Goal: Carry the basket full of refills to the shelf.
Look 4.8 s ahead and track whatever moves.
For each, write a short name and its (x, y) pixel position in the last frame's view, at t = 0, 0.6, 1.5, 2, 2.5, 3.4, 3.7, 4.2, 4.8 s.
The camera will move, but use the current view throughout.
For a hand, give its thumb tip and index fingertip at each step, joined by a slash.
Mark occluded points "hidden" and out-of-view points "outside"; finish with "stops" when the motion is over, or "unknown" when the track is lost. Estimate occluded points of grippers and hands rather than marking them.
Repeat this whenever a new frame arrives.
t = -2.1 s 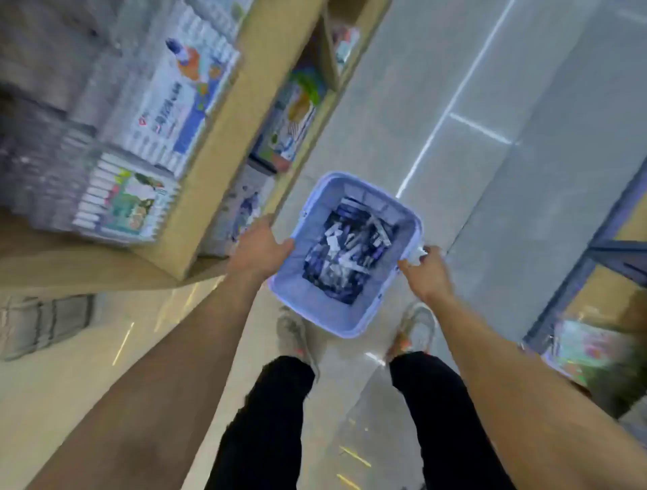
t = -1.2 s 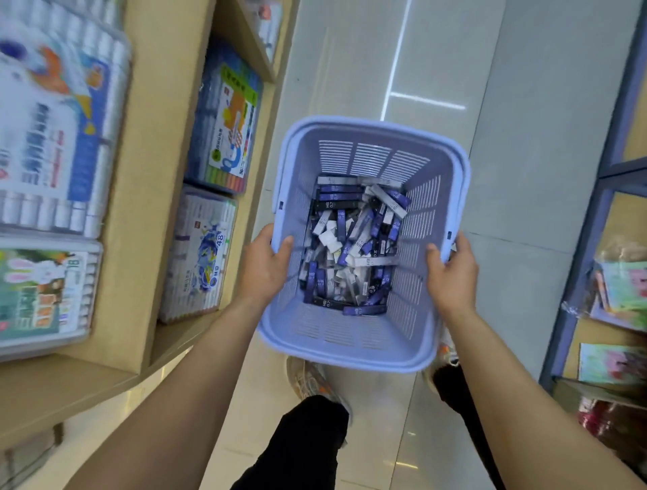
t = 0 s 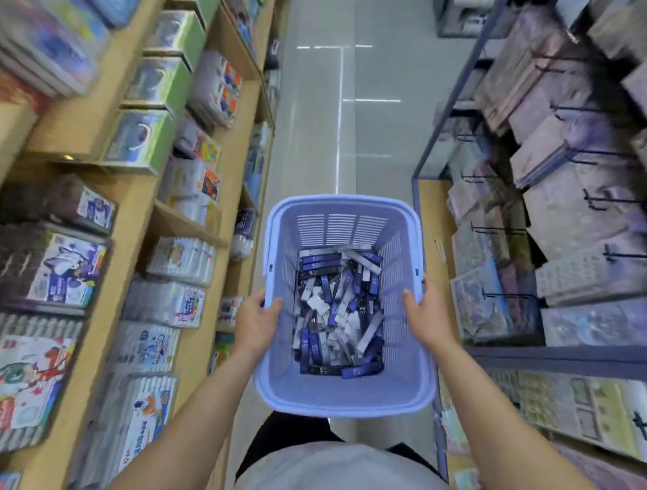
blue plastic basket of refills: (344, 305) (344, 102) outside outside outside outside outside outside outside
left hand: (279, 299)/(286, 297) (295, 94)/(299, 96) outside outside outside outside outside outside outside
right hand: (408, 290)/(422, 275) (394, 100)/(403, 102) outside outside outside outside outside outside outside

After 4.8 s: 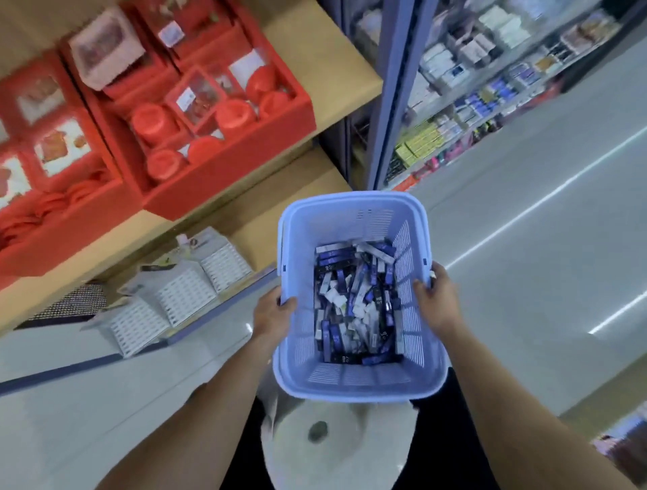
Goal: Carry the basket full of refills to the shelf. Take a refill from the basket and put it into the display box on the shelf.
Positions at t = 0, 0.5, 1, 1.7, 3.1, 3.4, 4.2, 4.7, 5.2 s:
blue plastic basket of refills: (358, 297) (337, 299) (334, 297) stops
left hand: (293, 297)/(297, 298) (296, 300)/(301, 296) (295, 291)/(294, 292) (334, 279)/(328, 273) (336, 286)/(324, 280) (334, 284)/(326, 280) (335, 289)/(330, 282) (334, 290)/(330, 283) (328, 294)/(323, 289)
right hand: (418, 279)/(426, 265) (371, 288)/(375, 282) (361, 276)/(368, 277) (344, 279)/(348, 275) (344, 291)/(354, 283) (341, 291)/(345, 285) (343, 293)/(348, 283) (339, 296)/(337, 287) (339, 286)/(339, 285)

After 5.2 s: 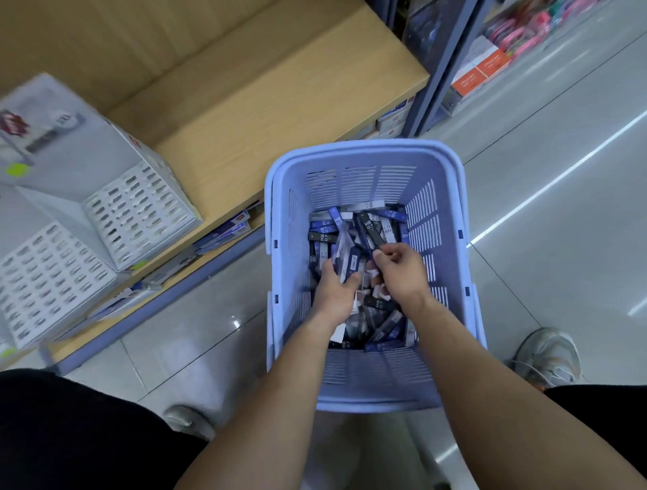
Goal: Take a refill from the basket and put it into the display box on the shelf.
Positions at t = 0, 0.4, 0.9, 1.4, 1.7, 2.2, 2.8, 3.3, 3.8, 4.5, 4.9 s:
bunch of pencil lead refill cases: (345, 263) (334, 287) (330, 298) (339, 283) (330, 281) (292, 290) (4, 353) outside outside outside outside
dark blue refill case: hidden hidden (422, 192) (380, 229) (363, 235) (362, 230) (37, 237) outside outside outside outside
light grey refill case: hidden hidden hidden hidden hidden hidden (34, 341) outside outside outside outside
left hand: (356, 271)/(346, 261) (350, 296)/(335, 271) (349, 302)/(337, 269) (357, 267)/(349, 244) (352, 269)/(341, 247) (321, 261)/(291, 225) (19, 326)/outside outside outside outside outside
right hand: (378, 252)/(377, 252) (387, 238)/(385, 247) (392, 192)/(394, 208) (356, 248)/(364, 248) (350, 242)/(349, 257) (374, 219)/(352, 240) (90, 230)/(76, 203) outside outside outside outside

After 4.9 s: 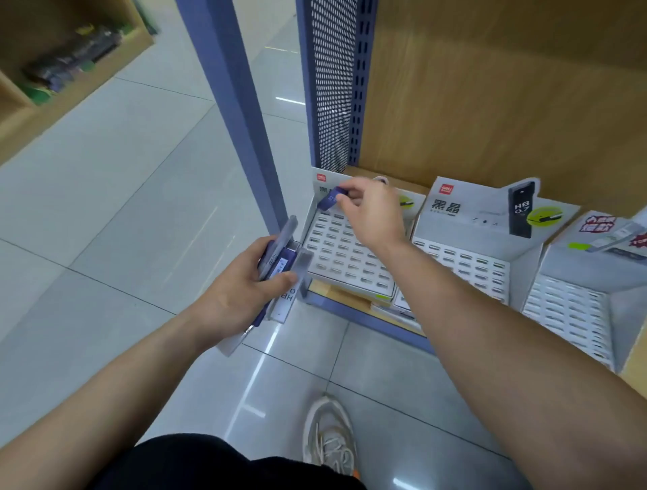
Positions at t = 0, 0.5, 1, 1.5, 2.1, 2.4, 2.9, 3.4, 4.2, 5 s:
bunch of pencil lead refill cases: (275, 275) (286, 274) (284, 273) (298, 270) (315, 251) (298, 259) (299, 264) (296, 265) (294, 263) (321, 258)
light grey refill case: (291, 286) (297, 289) (296, 286) (311, 282) (390, 245) (371, 236) (368, 203) (345, 197) (341, 195) (341, 188)
light grey refill case: (278, 245) (285, 248) (284, 247) (298, 241) (316, 223) (299, 232) (300, 239) (295, 240) (294, 238) (323, 232)
left hand: (294, 271)/(293, 247) (299, 275)/(295, 248) (299, 271)/(295, 243) (315, 264)/(311, 236) (336, 248)/(329, 223) (318, 256)/(314, 231) (317, 260)/(313, 234) (315, 259)/(309, 234) (314, 257)/(308, 234) (343, 257)/(339, 237)
right hand: (342, 193)/(339, 184) (341, 190)/(338, 183) (327, 192)/(326, 196) (336, 234)/(331, 236) (380, 223)/(368, 217) (376, 243)/(375, 228) (375, 198)/(368, 189) (358, 186)/(351, 177) (349, 184)/(344, 182) (333, 205)/(327, 194)

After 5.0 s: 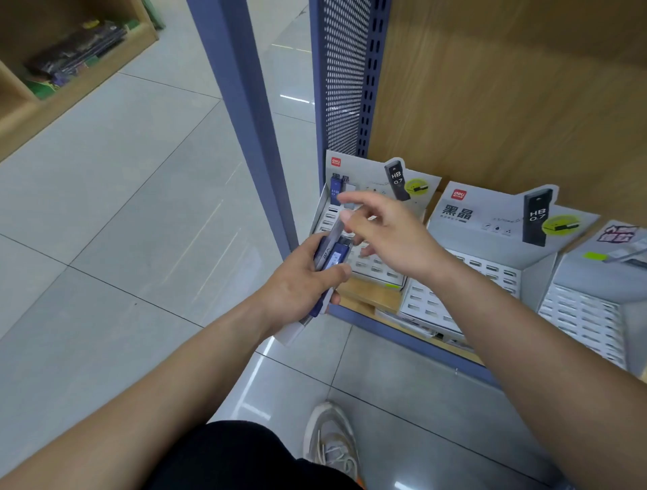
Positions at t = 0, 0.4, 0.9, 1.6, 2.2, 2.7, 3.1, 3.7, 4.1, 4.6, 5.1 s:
bunch of pencil lead refill cases: (329, 265) (346, 269) (332, 259) (306, 266) (303, 269) (306, 266) (309, 267) (314, 267) (347, 267) (364, 264) (370, 260)
light grey refill case: (332, 237) (365, 227) (371, 240) (363, 191) (355, 199) stops
clear refill case with white cap: hidden hidden hidden hidden hidden hidden hidden hidden (347, 290) (385, 261) (409, 265)
left hand: (352, 264)/(348, 243) (370, 269)/(369, 246) (355, 246)/(353, 227) (323, 257)/(323, 238) (321, 258)/(320, 239) (324, 255)/(325, 238) (327, 255)/(327, 238) (331, 256)/(331, 237) (369, 257)/(372, 237) (389, 253)/(387, 234) (394, 247)/(394, 229)
right hand: (343, 210)/(336, 198) (370, 202)/(376, 210) (381, 252)/(372, 240) (368, 190)/(364, 196) (361, 195)/(360, 200) (360, 195)/(363, 202) (356, 195)/(361, 194) (357, 189)/(354, 182) (367, 240)/(364, 236) (410, 235)/(407, 230) (432, 261)/(435, 255)

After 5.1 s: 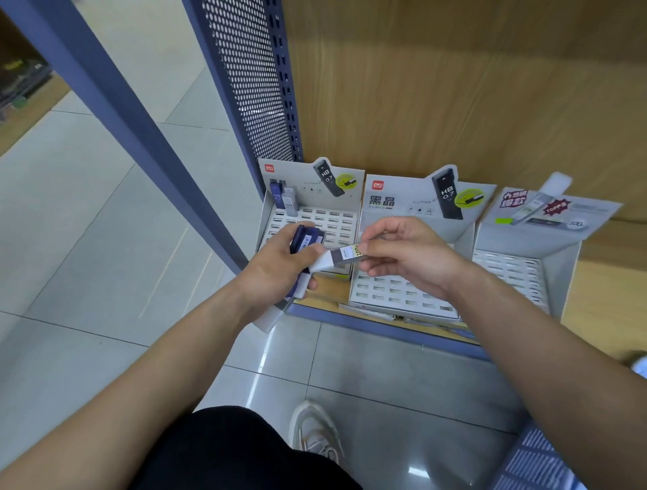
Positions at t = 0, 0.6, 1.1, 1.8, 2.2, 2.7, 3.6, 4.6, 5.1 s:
bunch of pencil lead refill cases: (303, 259) (427, 264) (494, 293) (448, 282) (451, 282) (454, 281) (459, 287) (470, 287) (453, 284)
clear refill case with white cap: (338, 257) (532, 285) (617, 294) (505, 232) (494, 230) stops
clear refill case with white cap: hidden hidden hidden hidden hidden hidden (468, 298) (514, 300) (548, 240)
left hand: (322, 242)/(322, 227) (453, 241)/(455, 232) (519, 267)/(517, 257) (460, 274)/(454, 253) (463, 273)/(459, 253) (468, 270)/(467, 252) (476, 269)/(478, 268) (494, 278)/(488, 271) (469, 271)/(471, 271)
right hand: (357, 250)/(359, 244) (531, 301)/(517, 275) (601, 288)/(599, 292) (503, 236)/(497, 228) (496, 234)/(489, 229) (500, 229)/(493, 226) (499, 231)/(500, 238) (529, 304)/(523, 293) (542, 250)/(546, 250)

